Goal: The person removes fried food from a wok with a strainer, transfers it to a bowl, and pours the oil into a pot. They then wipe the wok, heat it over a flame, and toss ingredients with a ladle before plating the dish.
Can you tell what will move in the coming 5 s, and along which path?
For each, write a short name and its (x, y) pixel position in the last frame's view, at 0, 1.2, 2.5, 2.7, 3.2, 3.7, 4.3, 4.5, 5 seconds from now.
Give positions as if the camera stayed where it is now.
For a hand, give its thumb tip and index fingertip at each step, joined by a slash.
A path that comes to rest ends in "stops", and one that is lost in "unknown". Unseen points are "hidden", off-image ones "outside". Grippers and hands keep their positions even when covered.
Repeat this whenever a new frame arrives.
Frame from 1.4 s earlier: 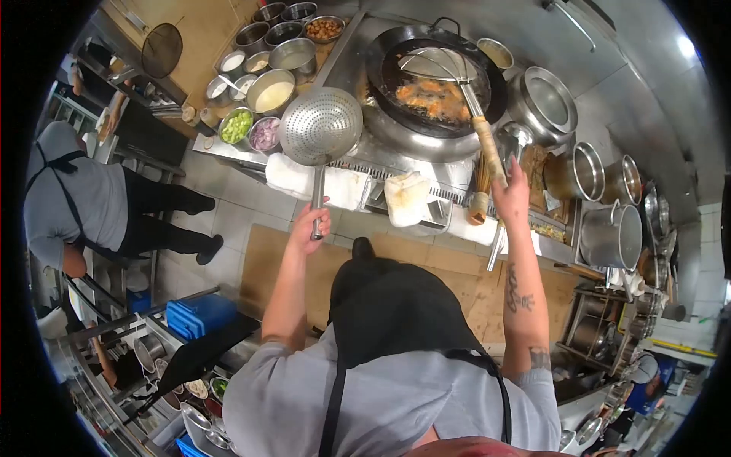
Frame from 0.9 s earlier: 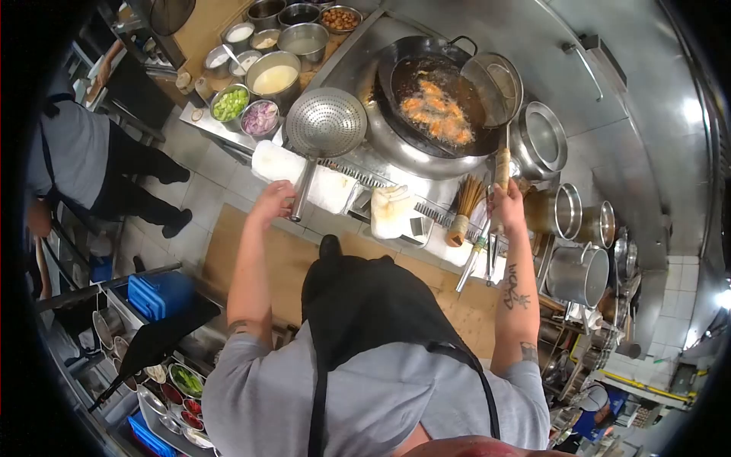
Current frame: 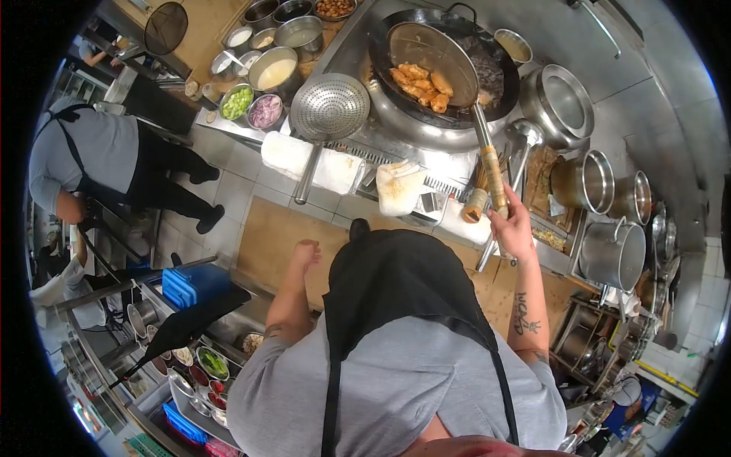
wire mesh strainer with wooden handle: (440, 71) (359, 18) (608, 179) stops
long metal tongs: (520, 211) (520, 211) (520, 211) (519, 208) (544, 199) (325, 153) (313, 145) stops
batch of fried chicken pieces: (421, 86) (456, 89) stops
left hand: (316, 242)/(318, 243) (313, 258)/(314, 260) (332, 256)/(332, 257) (320, 253)/(323, 255) (294, 174)/(306, 178) (312, 166)/(319, 176) stops
right hand: (491, 215)/(502, 184) (429, 182)/(444, 146) (526, 223)/(538, 219) (512, 223)/(526, 212) (529, 242)/(533, 235) (333, 174)/(344, 164) (319, 167)/(331, 158) (317, 163)/(329, 153) (321, 160)/(331, 161)

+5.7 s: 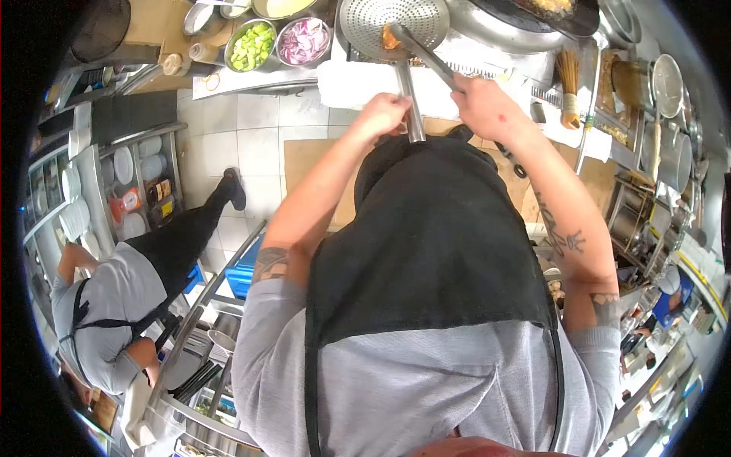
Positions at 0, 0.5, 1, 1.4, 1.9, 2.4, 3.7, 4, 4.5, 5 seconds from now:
long metal tongs: (448, 75) (464, 74) (457, 70) (456, 70) (444, 75) (450, 77) (454, 77) (477, 78) (481, 61) (687, 166)
single fried chicken piece: (391, 37) (394, 34) (390, 33) (390, 35) (390, 35) (389, 35) (380, 5) (413, 18) (420, 1) hidden
left hand: (409, 96)/(406, 111) (389, 58)/(383, 58) (381, 33)/(377, 32) (382, 31)/(373, 31) (386, 33)/(373, 31) (381, 33)/(370, 34) (358, 91)/(360, 95) (386, 111)/(387, 120) (394, 135)/(401, 144) (537, 167)/(525, 166)
right hand: (457, 95)/(461, 91) (473, 83)/(476, 89) (462, 81)/(464, 75) (461, 75)/(465, 77) (458, 100)/(460, 82) (460, 103)/(463, 82) (472, 106)/(471, 108) (490, 107)/(496, 101) (503, 97)/(506, 85) (680, 189)/(679, 185)

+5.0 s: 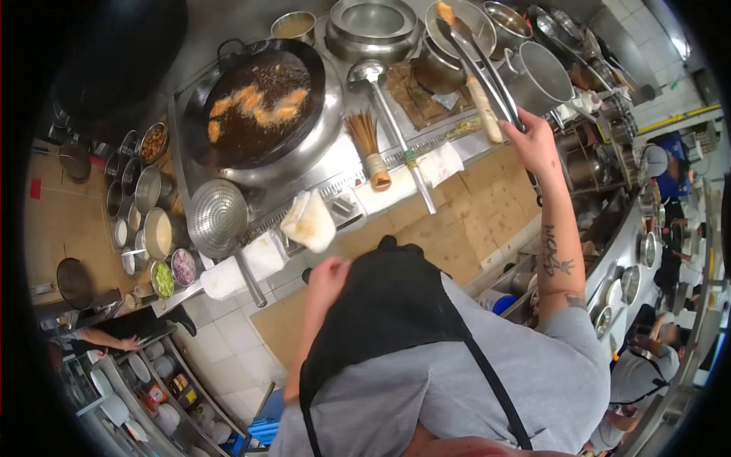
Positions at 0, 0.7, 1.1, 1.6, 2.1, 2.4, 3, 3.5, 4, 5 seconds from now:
wire mesh strainer with wooden handle: (463, 37) (418, 18) (205, 60) (230, 107) (266, 103) (234, 113) (158, 234) (159, 239) (309, 25) (453, 32)
long metal tongs: (493, 89) (513, 92) (487, 77) (505, 138) (494, 157) (483, 151) (432, 123) (446, 114) (520, 128) (333, 179)
batch of fried chicken pieces: (257, 107) (257, 107) (257, 107) (268, 107) (282, 95) (250, 98) (178, 211) (220, 223) stops
single fried chicken piece: (445, 14) (498, 38) hidden hidden hidden hidden hidden hidden hidden hidden
left hand: (347, 263)/(340, 268) (430, 113)/(427, 110) (234, 203)/(223, 196) (245, 219)/(243, 217) (231, 213)/(244, 209) (229, 247)/(244, 234) (245, 350)/(237, 342) (268, 335)/(240, 333) (367, 185)/(352, 173) outside
right hand: (502, 124)/(508, 118) (521, 112)/(530, 111) (490, 90)/(501, 92) (511, 160)/(510, 157) (501, 181)/(497, 178) (488, 178)/(485, 176) (444, 150)/(445, 155) (459, 152)/(457, 142) (517, 153)/(512, 154) (396, 204)/(384, 166)

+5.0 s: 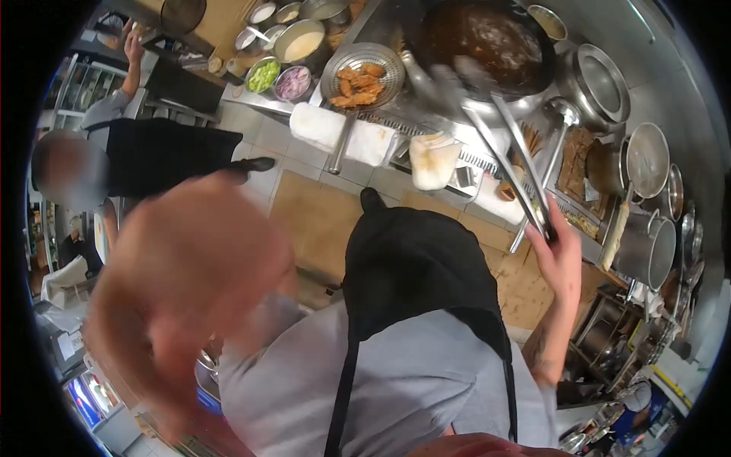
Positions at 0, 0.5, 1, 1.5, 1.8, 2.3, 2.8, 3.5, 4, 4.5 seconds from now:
wire mesh strainer with wooden handle: (645, 166) (645, 166) (645, 166) (645, 166) (645, 166) (645, 166) (645, 166) (645, 166) (645, 166) (674, 186)
perforated steel skimmer: (361, 83) (361, 83) (361, 83) (361, 83) (361, 84) (362, 84) (360, 83) (351, 82) (385, 53) (616, 112)
long metal tongs: (512, 160) (378, 97) (349, 77) (334, 78) (341, 82) (367, 113) (384, 141) (547, 219) (571, 195) (571, 195)
batch of fried chicken pieces: (359, 86) (359, 86) (359, 86) (359, 86) (356, 83) (367, 83) (374, 89) (356, 84) (360, 52) (594, 99)
left hand: (232, 407)/(256, 394) (112, 322)/(104, 293) (154, 111)/(184, 97) (341, 139)/(345, 152) (340, 140)/(344, 152) (341, 140)/(346, 152) (339, 140)/(343, 150) (337, 157)/(335, 156) (378, 197)/(379, 186) (592, 191)/(588, 184)
right hand: (533, 228)/(550, 195) (412, 104)/(411, 98) (372, 69)/(379, 72) (356, 71)/(361, 71) (365, 79)/(372, 78) (401, 143)/(396, 120) (416, 182)/(419, 146) (526, 239)/(546, 243) (625, 255)/(614, 233) (626, 259)/(634, 250)

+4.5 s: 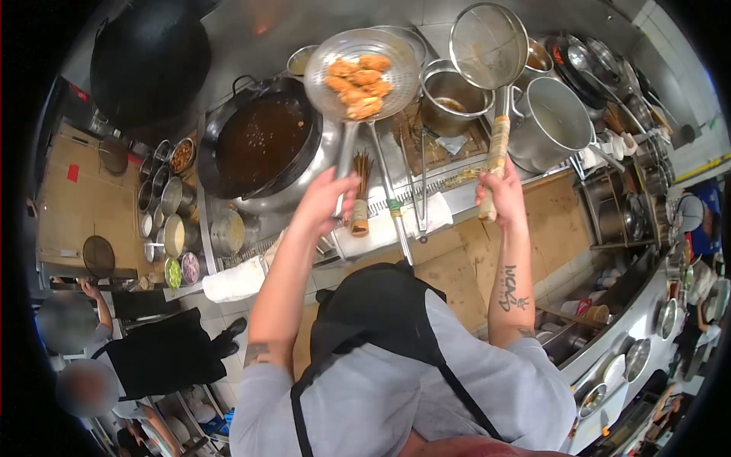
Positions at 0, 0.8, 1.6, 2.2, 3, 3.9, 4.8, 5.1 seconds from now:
wire mesh strainer with wooden handle: (490, 53) (467, 85) (456, 82) stops
perforated steel skimmer: (360, 82) (422, 51) (231, 126) (212, 240) (227, 239) stops
steel ladle with green band: (387, 185) (387, 185) (387, 185) (389, 162) (313, 150) (273, 171) (419, 50) (468, 105)
stained folded white cloth: (274, 251) (274, 251) (274, 251) (274, 251) (274, 251) (300, 252) (292, 275) (290, 283)
left hand: (357, 181)/(353, 178) (435, 129)/(430, 128) (258, 249)/(256, 235) (237, 299)/(236, 294) (242, 251)/(222, 238) (298, 255)/(286, 248) (281, 284)/(293, 270) (275, 290)/(291, 275)
right hand: (483, 176)/(488, 156) (487, 175)/(478, 170) (352, 254)/(356, 255) (399, 205)/(410, 204) (313, 214)/(318, 203) (251, 168)/(250, 175) (401, 26)/(393, 34) (457, 121)/(459, 125)

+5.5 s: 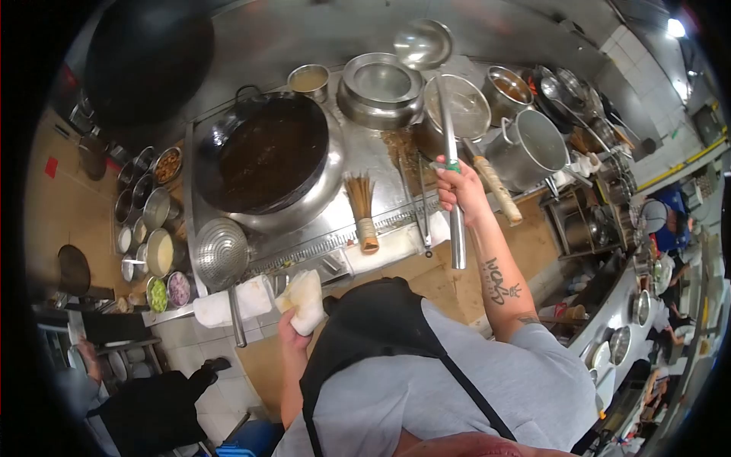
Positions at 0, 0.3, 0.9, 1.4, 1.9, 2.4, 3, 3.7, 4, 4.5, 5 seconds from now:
steel ladle with green band: (447, 131) (345, 137) (306, 178) (324, 155) (464, 109) (491, 149) (395, 128) (289, 133) (270, 114) (277, 105) (290, 92)
stained folded white cloth: (302, 300) (294, 317) (293, 339) (301, 336) (310, 295) (294, 257) (276, 219) (288, 218) (290, 222) (289, 218) (287, 216)
left hand: (292, 308)/(299, 295) (284, 324)/(291, 311) (282, 352)/(282, 336) (286, 343)/(290, 329) (301, 303)/(305, 288) (283, 249)/(291, 240) (257, 203)/(264, 205) (267, 200)/(276, 201) (268, 207)/(272, 205) (267, 199)/(273, 201) (266, 201)/(270, 200)
right hand: (441, 173)/(441, 162) (353, 171)/(351, 166) (306, 178)/(301, 181) (324, 143)/(313, 151) (477, 97)/(461, 100) (484, 173)/(485, 169) (407, 193)/(403, 177) (328, 189)/(323, 167) (299, 161)/(299, 148) (310, 127)/(303, 114) (333, 108)/(327, 100)

